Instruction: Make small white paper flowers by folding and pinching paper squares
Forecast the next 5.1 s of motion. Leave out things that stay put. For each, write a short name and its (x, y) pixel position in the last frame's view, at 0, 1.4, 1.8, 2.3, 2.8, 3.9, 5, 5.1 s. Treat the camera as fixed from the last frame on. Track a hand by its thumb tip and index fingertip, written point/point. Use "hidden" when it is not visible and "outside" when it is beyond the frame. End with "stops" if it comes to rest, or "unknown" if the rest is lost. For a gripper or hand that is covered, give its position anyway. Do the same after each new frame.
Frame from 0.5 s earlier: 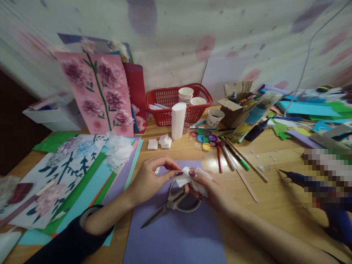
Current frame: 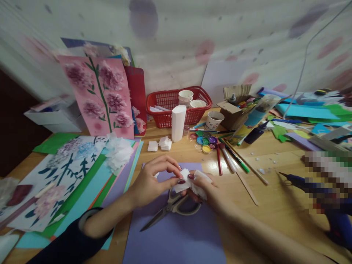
stack of white paper squares: (195, 183) (190, 182) (193, 187) (192, 191) (192, 190) (199, 188) stops
small white tissue square: hidden (177, 187) (180, 188) (177, 184) (179, 195) (182, 184) stops
left hand: (182, 178)/(182, 180) (182, 177)/(182, 179) (184, 182)/(182, 182) (180, 177)/(178, 175) (182, 189)/(182, 189) (189, 192)/(177, 178) (177, 185)/(174, 168) (177, 185)/(174, 169)
right hand: (187, 176)/(186, 186) (186, 172)/(178, 169) (185, 176)/(175, 176) (189, 167)/(173, 180) (183, 175)/(175, 176) (185, 183)/(187, 193) stops

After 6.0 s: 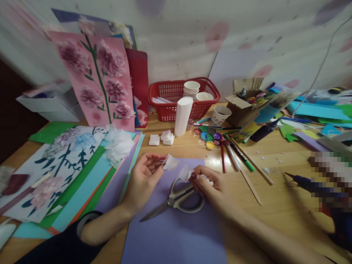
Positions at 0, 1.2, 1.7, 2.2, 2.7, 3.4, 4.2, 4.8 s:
stack of white paper squares: (206, 180) (205, 184) (202, 187) (202, 189) (202, 190) (203, 187) (204, 189) (202, 184)
small white tissue square: (171, 163) (180, 176) (180, 179) (181, 182) (181, 182) (185, 179) stops
left hand: (166, 164)/(158, 159) (169, 168)/(164, 164) (170, 174)/(181, 173) (180, 181)/(182, 172) (182, 180)/(179, 167) (181, 182)/(183, 178) (176, 184)/(186, 178) (179, 178)/(180, 182)
right hand: (193, 174)/(193, 186) (191, 177)/(192, 192) (188, 182)/(188, 192) (189, 184)/(187, 192) (189, 184)/(186, 193) (189, 179)/(188, 190) (188, 179)/(185, 190) (187, 179)/(187, 178)

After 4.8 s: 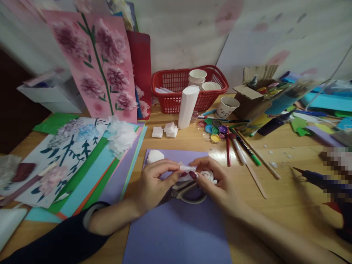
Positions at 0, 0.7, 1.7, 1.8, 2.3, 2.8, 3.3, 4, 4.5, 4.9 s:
stack of white paper squares: (207, 177) (214, 172) (209, 174) (206, 178) (207, 180) (206, 177) (206, 174) (205, 173) stops
small white tissue square: (187, 169) (179, 163) (185, 171) (183, 175) (185, 178) (186, 176) (184, 171) (185, 169) (183, 167) (180, 164)
left hand: (183, 170)/(184, 174) (176, 157)/(171, 154) (181, 167)/(170, 162) (182, 169)/(173, 164) (190, 183)/(180, 173) (183, 173)/(176, 165) (178, 168)/(172, 160) (182, 170)/(171, 158) (175, 162)/(164, 155) (173, 159)/(161, 154)
right hand: (192, 171)/(191, 170) (200, 161)/(199, 164) (197, 170)/(190, 171) (194, 174)/(187, 175) (188, 177)/(184, 185) (191, 174)/(184, 176) (190, 172)/(183, 171) (190, 171)/(183, 166) (189, 171)/(185, 166) (190, 170)/(186, 166)

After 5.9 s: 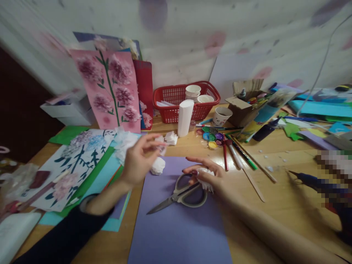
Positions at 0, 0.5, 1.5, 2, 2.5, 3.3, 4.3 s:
stack of white paper squares: (206, 180) (202, 174) (200, 177) (204, 174) (205, 176) (210, 184) (208, 172)
small white tissue square: hidden hidden hidden (186, 158) (192, 170) (187, 173) (186, 166)
left hand: (160, 149)/(158, 136) (130, 127)/(129, 122) (186, 171)/(187, 172) (180, 156)/(172, 153) (194, 173)/(192, 165) (189, 177)/(178, 177) (176, 158)/(180, 159)
right hand: (193, 170)/(187, 159) (196, 157)/(188, 160) (198, 165)/(189, 160) (196, 167)/(192, 161) (196, 164)/(198, 165) (196, 172)/(194, 180) (190, 171)/(193, 174)

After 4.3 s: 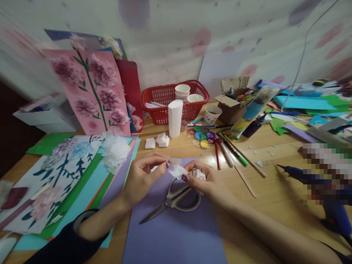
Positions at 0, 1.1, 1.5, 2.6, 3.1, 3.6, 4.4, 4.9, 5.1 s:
stack of white paper squares: (199, 175) (198, 175) (199, 175) (199, 176) (197, 178) (197, 181) (195, 177) (196, 176) (197, 182)
small white tissue square: (177, 170) (179, 170) (173, 165) (171, 164) (156, 150) (104, 137) hidden hidden hidden
left hand: (166, 162)/(170, 163) (171, 169)/(173, 167) (164, 158)/(160, 155) (166, 158)/(168, 160) (153, 151)/(152, 148) (110, 136)/(114, 133) (178, 170)/(182, 163) (184, 181)/(180, 171) (186, 186)/(180, 174)
right hand: (181, 175)/(185, 177) (181, 175)/(183, 177) (183, 174)/(186, 178) (181, 175)/(187, 179) (179, 176)/(183, 181) (185, 165)/(181, 173) (190, 167)/(183, 161) (183, 177)/(183, 174) (184, 174)/(186, 181)

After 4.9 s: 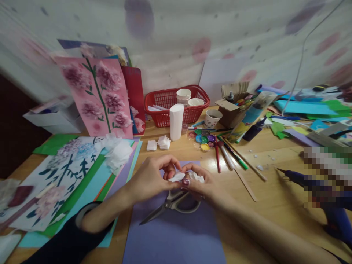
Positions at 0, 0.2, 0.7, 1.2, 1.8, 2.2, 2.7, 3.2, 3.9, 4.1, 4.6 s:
small white tissue square: (177, 177) (176, 178) (180, 175) (181, 172) (183, 173) (182, 174) (180, 171) (181, 169) (182, 168) (183, 169) (183, 172)
left hand: (184, 182)/(180, 173) (186, 188)/(180, 175) (185, 182)/(184, 163) (174, 169)/(174, 148) (177, 173)/(177, 151) (176, 174)/(181, 154) (171, 166)/(171, 154) (161, 153)/(172, 151) (175, 166)/(180, 165) (179, 170)/(179, 170) (177, 171)/(182, 173)
right hand: (183, 178)/(183, 176) (184, 176)/(186, 183) (184, 174)/(184, 179) (184, 173)/(180, 176) (183, 175)/(183, 178) (184, 177)/(183, 182) (186, 177)/(183, 180) stops

